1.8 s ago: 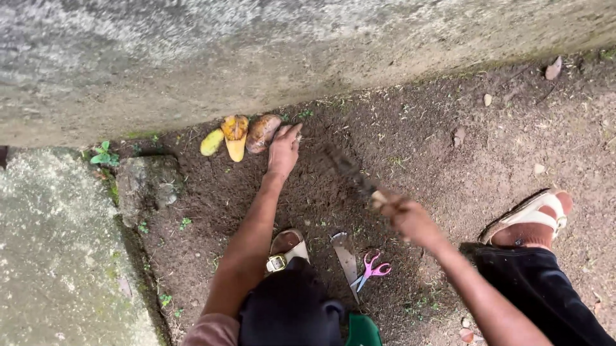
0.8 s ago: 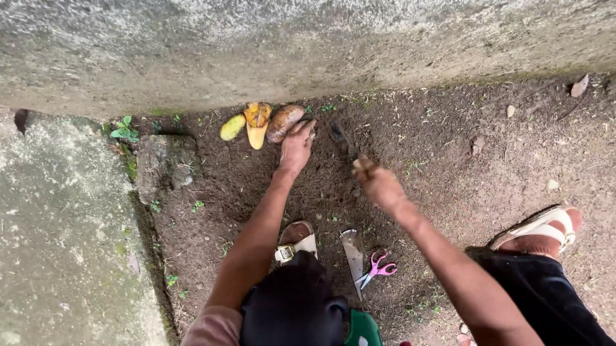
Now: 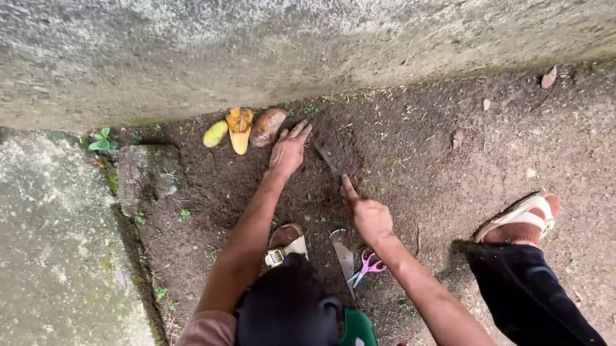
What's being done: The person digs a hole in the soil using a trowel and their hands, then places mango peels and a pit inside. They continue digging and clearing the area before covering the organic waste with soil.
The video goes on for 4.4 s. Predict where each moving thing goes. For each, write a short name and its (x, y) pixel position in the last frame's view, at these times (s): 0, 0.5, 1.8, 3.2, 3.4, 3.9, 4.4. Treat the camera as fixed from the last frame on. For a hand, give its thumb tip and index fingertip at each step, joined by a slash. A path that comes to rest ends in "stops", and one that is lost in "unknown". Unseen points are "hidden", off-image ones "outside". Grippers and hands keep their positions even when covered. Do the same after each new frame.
garden trowel with wooden handle: (337, 176) (354, 166) (351, 156) (375, 178) (398, 180) (390, 190) (384, 187)
small green weed sprig: hidden hidden hidden (331, 156) (335, 166) (372, 210) (372, 210)
left hand: (298, 148)/(308, 129) (301, 145)/(307, 131) (299, 139)/(306, 116) (339, 158)/(330, 156) (341, 168)/(342, 162) (329, 148)/(335, 137) (322, 176)/(331, 155)
right hand: (348, 203)/(349, 179) (360, 184)/(363, 166) (354, 175)/(359, 154) (384, 203)/(387, 181) (401, 200)/(400, 181) (401, 206)/(392, 193) (389, 209)/(390, 187)

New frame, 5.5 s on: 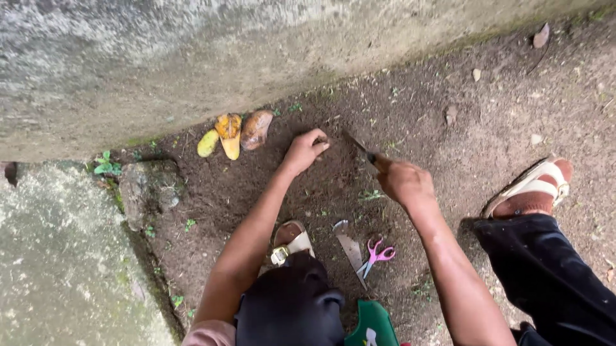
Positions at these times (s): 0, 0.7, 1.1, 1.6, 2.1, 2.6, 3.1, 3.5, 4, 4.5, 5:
garden trowel with wooden handle: (371, 157) (368, 145) (368, 141) (372, 141) (375, 153) (370, 179) (369, 189) (355, 183) (354, 162) (344, 157) (351, 159)
left hand: (326, 146)/(328, 143) (286, 146)/(292, 137) (283, 123)/(296, 106) (294, 130)/(299, 120) (315, 131)/(310, 111) (327, 157)/(319, 134) (323, 165)/(315, 133) (320, 171)/(315, 137) (322, 168)/(312, 133) (323, 164)/(311, 131) (326, 163)/(313, 130)
right hand: (385, 172)/(378, 155) (384, 152)/(389, 157) (378, 147)/(387, 153) (389, 150)/(392, 153) (384, 161)/(378, 148) (379, 189)/(373, 197) (375, 197)/(368, 212) (364, 191)/(361, 189) (354, 176)/(360, 166) (350, 166)/(349, 171) (361, 163)/(358, 176)

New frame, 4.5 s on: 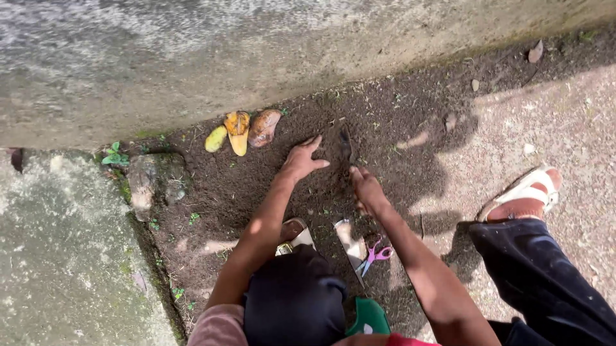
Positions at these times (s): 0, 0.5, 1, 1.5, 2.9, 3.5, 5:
garden trowel with wooden handle: (350, 162) (358, 164) (375, 180) (366, 184) (370, 183) (357, 199) (364, 202)
left hand: (330, 167)/(320, 135) (333, 167)/(321, 135) (334, 166)/(326, 137) (329, 171)/(321, 141) (323, 173)/(326, 149) (320, 153)/(327, 137) (322, 179)/(330, 153)
right hand: (356, 171)/(354, 176) (367, 168)/(364, 181) (381, 187)/(375, 189) (371, 195)/(375, 183) (376, 189)/(370, 200) (363, 209)/(362, 204) (370, 216)/(376, 205)

